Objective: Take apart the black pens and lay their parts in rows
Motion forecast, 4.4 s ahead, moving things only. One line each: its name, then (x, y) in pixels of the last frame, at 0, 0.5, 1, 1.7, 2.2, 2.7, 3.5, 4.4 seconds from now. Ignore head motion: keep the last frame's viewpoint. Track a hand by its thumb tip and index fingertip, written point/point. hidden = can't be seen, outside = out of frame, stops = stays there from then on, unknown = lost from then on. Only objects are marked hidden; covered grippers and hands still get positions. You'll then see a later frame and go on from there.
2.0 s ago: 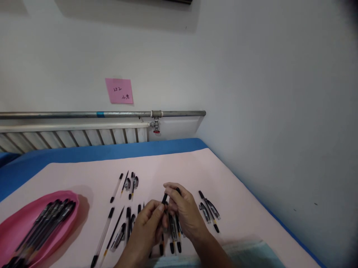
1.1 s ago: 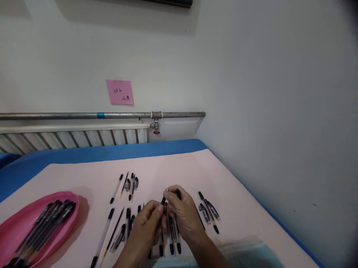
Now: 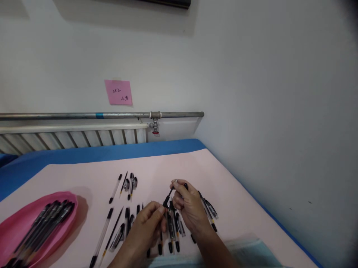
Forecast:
clear pen barrel with black ends: (165, 204) (162, 215) (132, 185) (141, 183) stops
thin black ink refill: (170, 193) (184, 185) (163, 174) (149, 180) (147, 180) (143, 179) (139, 185) (139, 185)
clear and black pen cap: (186, 186) (205, 181) (181, 163) (159, 166) (156, 168) (153, 173) (149, 179) (147, 181)
left hand: (166, 203)/(163, 216) (166, 209)/(160, 218) (135, 183)/(135, 189) (144, 171)/(141, 170) (143, 184)/(143, 187) (142, 183)/(141, 188) (112, 184)/(113, 188) (112, 183)/(113, 188)
right hand: (174, 182)/(175, 183) (193, 172)/(195, 175) (170, 157)/(172, 160) (154, 163)/(153, 165) (150, 166)/(149, 169) (151, 173)/(150, 174) (147, 181)/(145, 182) (150, 181)/(146, 180)

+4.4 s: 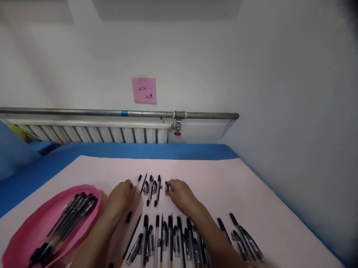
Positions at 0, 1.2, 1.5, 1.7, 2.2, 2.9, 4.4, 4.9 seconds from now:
clear pen barrel with black ends: hidden hidden hidden hidden (87, 195) (202, 236) (197, 241) (198, 240)
clear and black pen cap: hidden hidden hidden hidden (96, 182) (212, 221) (223, 234) (222, 234)
left hand: (132, 186)/(132, 190) (88, 198)/(90, 201) (63, 221)/(56, 220) (65, 220)/(60, 219) (85, 202)/(92, 196) (204, 240)/(205, 237) (206, 246)/(203, 246) (205, 245)/(205, 253)
right hand: (171, 190)/(167, 188) (167, 189)/(161, 183) (171, 214)/(165, 207) (178, 225)/(172, 220) (186, 228)/(178, 225) (215, 215)/(212, 222) (204, 222)/(207, 229) (203, 221)/(204, 228)

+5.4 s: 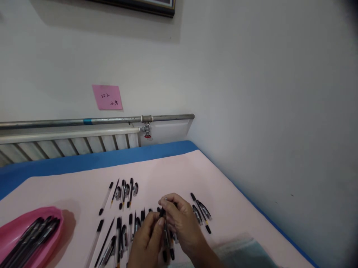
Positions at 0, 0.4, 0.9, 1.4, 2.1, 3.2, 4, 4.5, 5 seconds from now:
clear pen barrel with black ends: (161, 217) (160, 216) (163, 219) (166, 222) (131, 204) (136, 197) (143, 184) (140, 194) (140, 194)
thin black ink refill: hidden hidden hidden (179, 199) (139, 197) (139, 197) (148, 186) (142, 190) (142, 190)
right hand: (162, 199)/(162, 205) (161, 200)/(163, 204) (164, 195)/(164, 201) (187, 180)/(186, 184) (138, 176)/(140, 178) (138, 191)/(140, 189) (150, 183)/(150, 183) (148, 184)/(147, 184) (149, 184)/(149, 186)

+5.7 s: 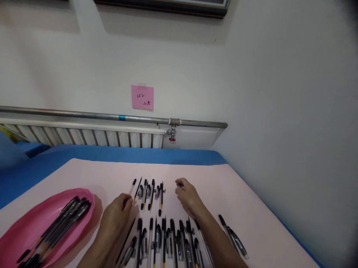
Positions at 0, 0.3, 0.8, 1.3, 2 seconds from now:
clear and black pen cap: (181, 185) (169, 191) (167, 190) (166, 193) (163, 194)
left hand: (129, 199)/(132, 200) (129, 199)/(132, 201) (129, 199)/(132, 200) (129, 199)/(132, 200) (50, 218)/(50, 222)
right hand: (177, 187)/(173, 182) (174, 195)/(168, 184) (170, 195)/(165, 192) stops

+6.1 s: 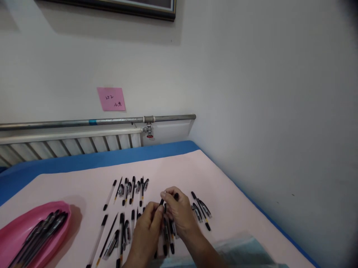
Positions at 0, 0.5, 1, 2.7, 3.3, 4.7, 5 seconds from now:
clear pen barrel with black ends: (160, 206) (160, 205) (160, 205) (162, 209) (146, 184) (149, 188) (149, 188)
thin black ink refill: hidden hidden hidden (171, 193) (159, 178) (151, 188) (151, 188)
clear and black pen cap: hidden (175, 196) (175, 195) (191, 185) (173, 164) (159, 179) (161, 178)
left hand: (163, 205)/(163, 217) (162, 205)/(163, 217) (162, 205)/(162, 218) (162, 209)/(159, 219) (147, 185)/(147, 191) (129, 203)/(131, 207) (128, 203)/(130, 207)

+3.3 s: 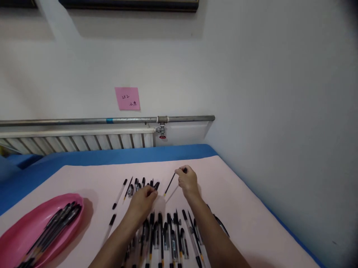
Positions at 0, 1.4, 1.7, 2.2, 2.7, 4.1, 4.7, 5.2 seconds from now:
thin black ink refill: (169, 184) (160, 192) stops
clear and black pen cap: (185, 170) (169, 184) (171, 184) (166, 185) (163, 189) stops
clear pen barrel with black ends: hidden hidden hidden hidden hidden hidden (170, 222) (162, 223)
clear and black pen cap: hidden hidden hidden hidden hidden hidden (183, 205) (174, 203)
left hand: (155, 190)/(155, 197) (136, 208)/(138, 212) (135, 208)/(137, 212) (133, 207)/(136, 211) (131, 207)/(135, 212) (48, 212)/(53, 219) (176, 218)/(177, 218) (167, 218)/(168, 230)
right hand: (177, 170)/(179, 172) (166, 186)/(167, 188) (167, 184)/(167, 187) (166, 187)/(163, 185) (165, 189)/(162, 188) (163, 216)/(160, 219) (185, 198)/(183, 205) (173, 199)/(174, 202)

